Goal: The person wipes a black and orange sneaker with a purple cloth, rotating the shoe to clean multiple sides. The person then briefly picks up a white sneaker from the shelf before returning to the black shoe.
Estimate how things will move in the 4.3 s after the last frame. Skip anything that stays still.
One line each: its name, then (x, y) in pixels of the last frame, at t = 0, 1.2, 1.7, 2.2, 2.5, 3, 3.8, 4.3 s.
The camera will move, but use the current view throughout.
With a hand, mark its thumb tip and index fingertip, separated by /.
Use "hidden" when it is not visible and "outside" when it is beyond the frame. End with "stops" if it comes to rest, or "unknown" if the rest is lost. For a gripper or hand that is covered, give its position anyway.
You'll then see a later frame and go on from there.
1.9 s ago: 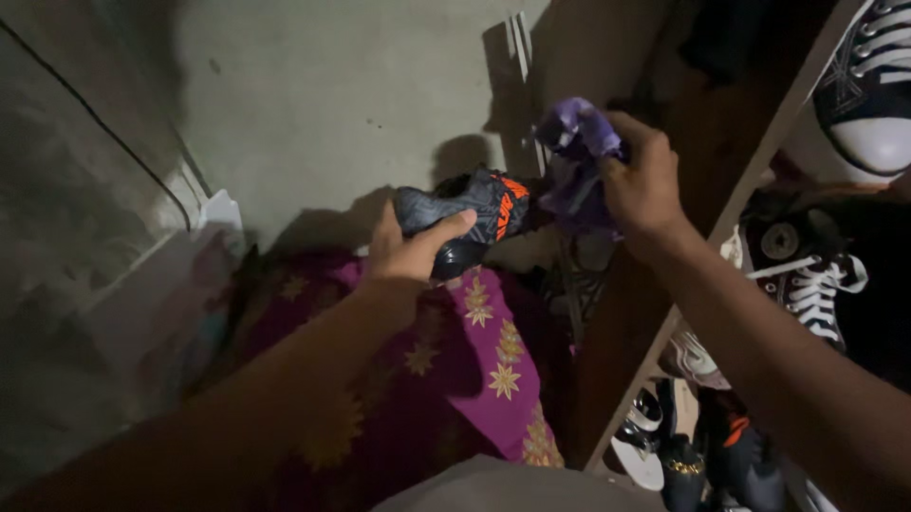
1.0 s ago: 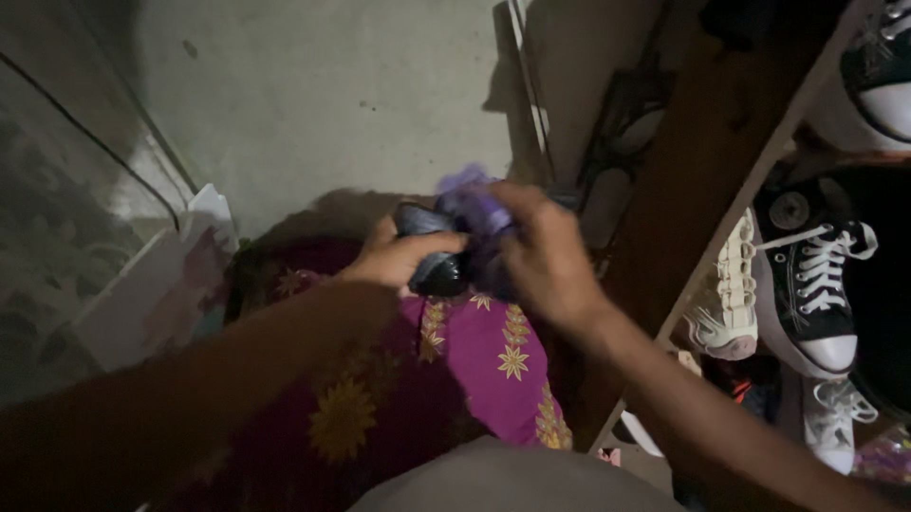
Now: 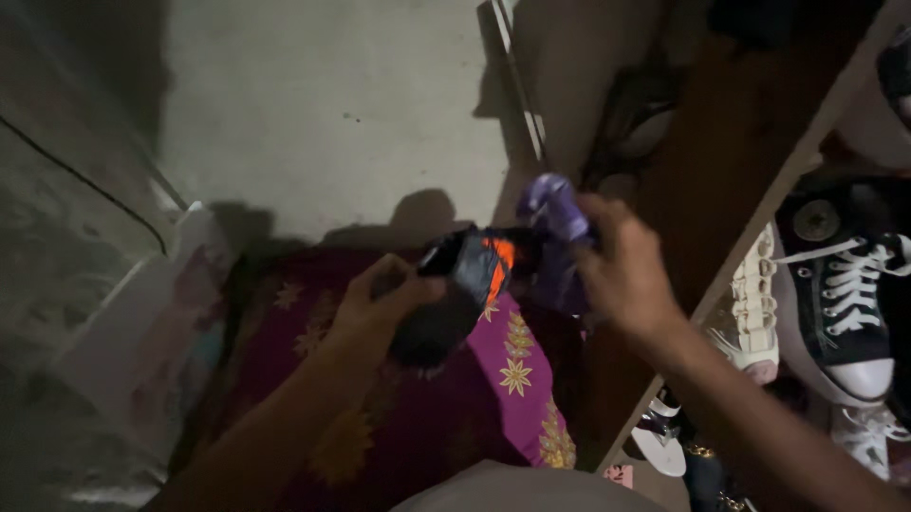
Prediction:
black and orange sneaker: (458, 292) (542, 335) (589, 374) (773, 426) (770, 420) (774, 455) (816, 478) (696, 360)
purple cloth: (555, 239) (634, 276) (693, 383) (826, 455) (888, 430) (862, 463) (901, 439) outside
left hand: (442, 277)/(430, 282) (539, 289)/(549, 316) (631, 340)/(613, 361) (754, 494)/(737, 416) (723, 478)/(744, 403) outside/(765, 473) outside/(769, 484) (638, 431)/(604, 364)
right hand: (580, 245)/(568, 199) (671, 294)/(620, 248) (721, 412)/(682, 355) (833, 421)/(804, 386) outside/(868, 378) (875, 449)/(821, 393) (910, 403)/(872, 367) (826, 504)/(768, 431)

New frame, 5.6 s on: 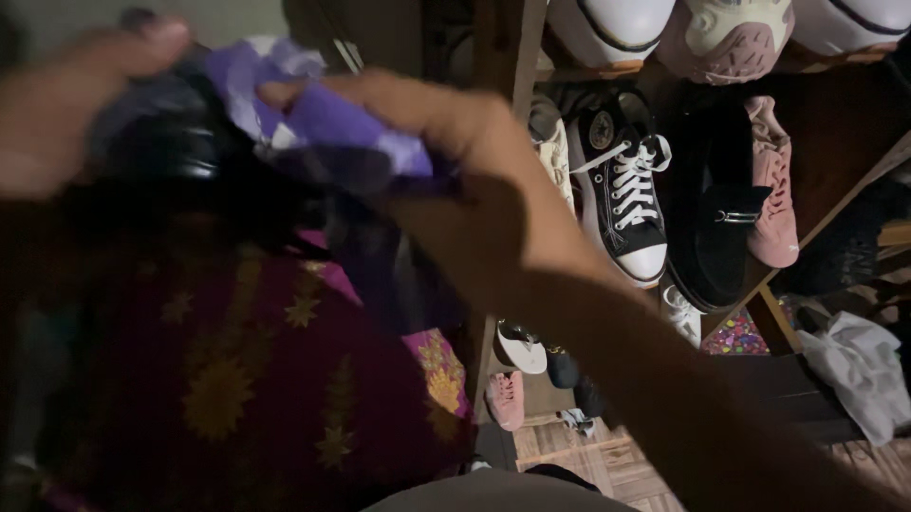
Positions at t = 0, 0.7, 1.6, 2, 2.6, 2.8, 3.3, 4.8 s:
black and orange sneaker: (185, 142) (366, 268) (364, 341) (373, 339) (331, 295) (365, 249) (275, 233) (375, 236)
purple cloth: (349, 164) (421, 217) (415, 357) (391, 318) (434, 284) (424, 278) (370, 227) (467, 211)
left hand: (231, 94)/(240, 75) (365, 281)/(367, 212) (324, 299)/(363, 295) (314, 302)/(341, 301) (269, 297)/(339, 266) (340, 302)/(320, 278) (243, 325)/(254, 247) (234, 228)/(348, 247)
right hand: (383, 186)/(334, 106) (443, 227)/(426, 185) (449, 353)/(378, 331) (416, 319)/(353, 286) (444, 264)/(429, 236) (419, 210)/(382, 232) (343, 219)/(369, 197) (423, 216)/(467, 174)

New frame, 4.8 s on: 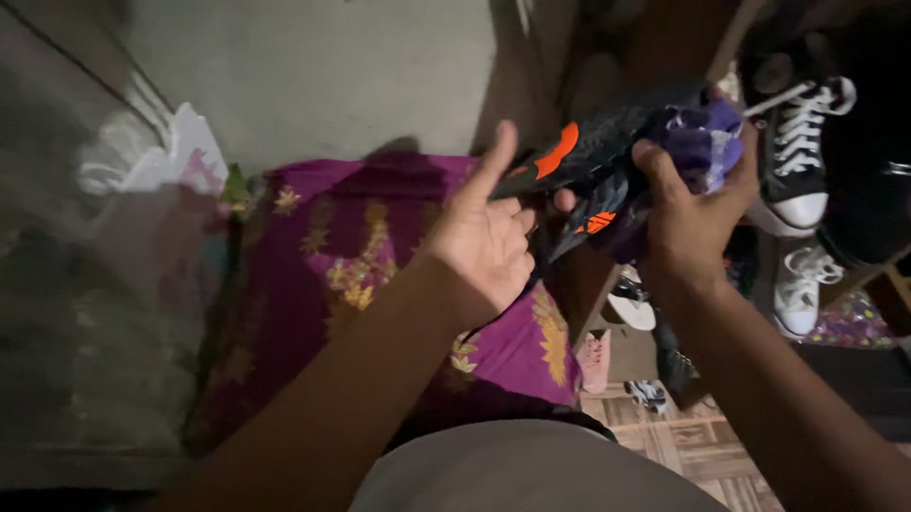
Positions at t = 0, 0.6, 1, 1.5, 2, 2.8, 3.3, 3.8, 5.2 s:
black and orange sneaker: (598, 164) (609, 222) (461, 245) (527, 220) (501, 282) (527, 305) (522, 131) (467, 191) (365, 204)
purple cloth: (690, 149) (793, 127) (513, 214) (654, 249) (539, 128) (510, 182) (616, 137) (566, 173) (510, 226)
left hand: (500, 136)/(563, 173) (522, 240)/(529, 278) (569, 350)/(549, 282) (523, 293)/(468, 247) (497, 282)/(481, 256) (518, 296)/(495, 277) (603, 144)/(589, 153) (506, 109)/(589, 132) (428, 262)/(427, 189)
right hand: (642, 151)/(696, 112) (774, 131)/(834, 95) (513, 237)/(515, 194) (637, 268)/(664, 229) (542, 156)/(547, 93) (505, 202)/(515, 167) (624, 128)/(624, 107) (571, 192)/(555, 148) (507, 208)/(503, 221)

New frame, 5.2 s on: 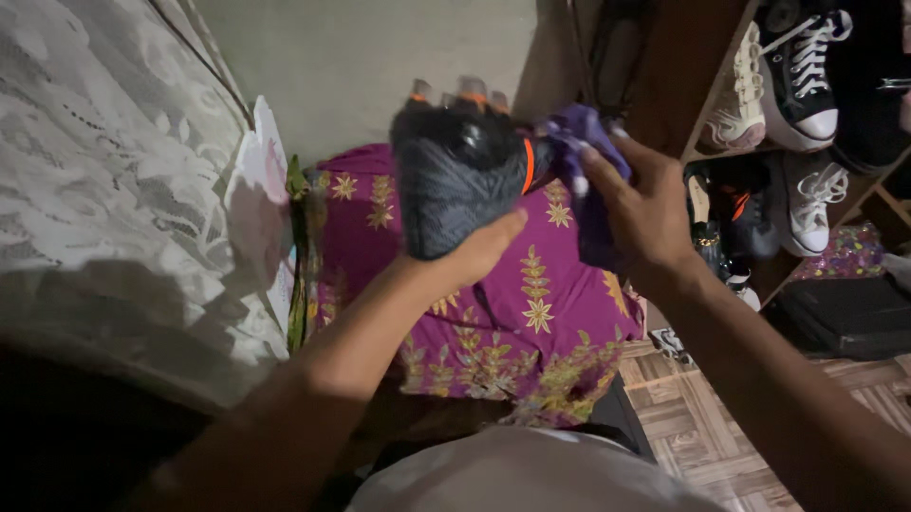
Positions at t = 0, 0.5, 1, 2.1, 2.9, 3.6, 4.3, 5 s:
black and orange sneaker: (463, 171) (433, 219) (460, 233) (401, 223) (583, 140) (583, 94) (522, 143) (543, 187)
purple cloth: (587, 171) (502, 134) (562, 119) (548, 139) (646, 151) (629, 220) (668, 141) (615, 196)
left hand: (523, 212)/(519, 148) (493, 187)/(512, 156) (468, 220)/(511, 228) (488, 215)/(473, 182) (569, 111)/(582, 104) (543, 140)/(550, 126) (558, 213)/(567, 192) (553, 83)/(573, 109)
right hand: (586, 155)/(576, 169) (532, 177)/(511, 157) (550, 134)/(536, 102) (535, 141)/(533, 108) (639, 168)/(638, 134) (653, 187)/(621, 205) (684, 136)/(650, 128) (623, 187)/(607, 176)

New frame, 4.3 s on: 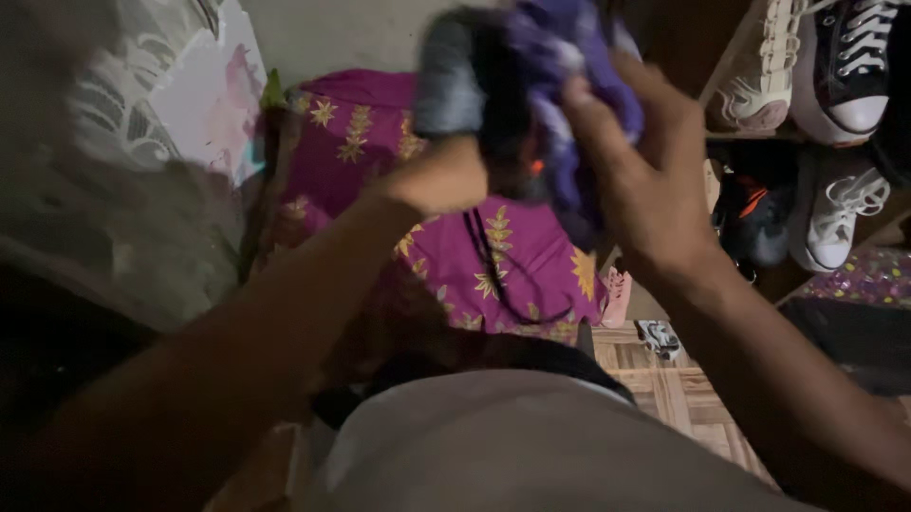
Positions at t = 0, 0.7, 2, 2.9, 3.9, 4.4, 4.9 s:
black and orange sneaker: (477, 92) (444, 132) (461, 96) (392, 115) (298, 27) (425, 72) (455, 74)
purple cloth: (569, 100) (536, 161) (544, 64) (539, 252) (446, 121) (486, 152) outside
left hand: (501, 176)/(521, 157) (446, 8)/(498, 51) outside outside outside outside/(450, 22) (449, 7)/(420, 5)
right hand: (575, 93)/(563, 84) (541, 151)/(537, 139) (537, 49)/(533, 18) (567, 182)/(531, 194) (406, 115)/(431, 86) (476, 55)/(477, 101) outside

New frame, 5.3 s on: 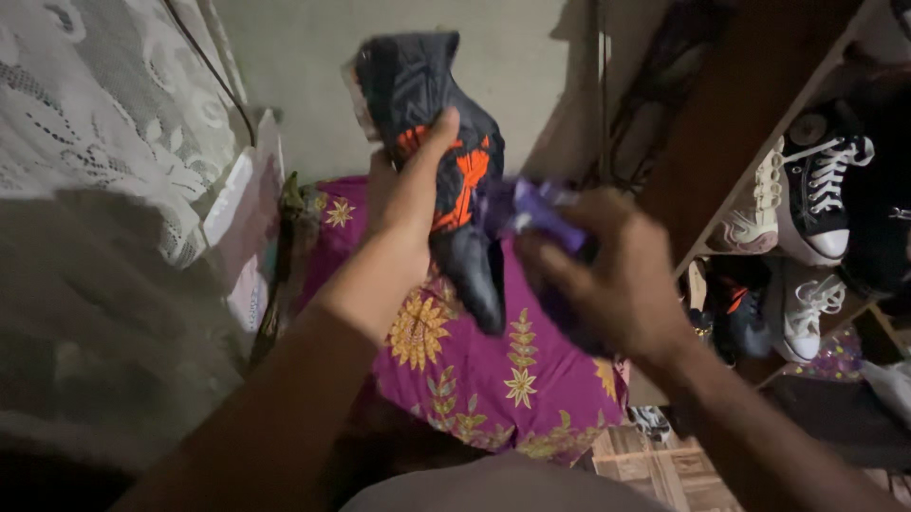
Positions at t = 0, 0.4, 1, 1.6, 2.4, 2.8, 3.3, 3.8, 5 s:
black and orange sneaker: (444, 174) (431, 166) (551, 221) (592, 224) (588, 247) (565, 252) (536, 242) (517, 274) (521, 181)
purple cloth: (544, 235) (503, 183) (647, 208) (669, 238) (665, 261) (637, 264) (620, 241) (673, 167) (629, 178)
white lace curtain: (107, 178) (107, 178) (107, 178) (107, 178) (172, 203) (26, 190) (55, 182) stops
left hand: (454, 120)/(427, 137) (443, 135)/(421, 148) (587, 154)/(561, 163) (52, 104)/outside outside outside (521, 180)/(436, 156) (566, 234)/(529, 206) (535, 55)/(538, 100)
right hand: (528, 250)/(537, 214) (494, 247)/(522, 175) (628, 172)/(630, 153) (650, 190)/(648, 180) (647, 203)/(642, 201) (627, 204)/(615, 204) (602, 185)/(584, 192) (719, 94)/(695, 90) (662, 170)/(586, 180)

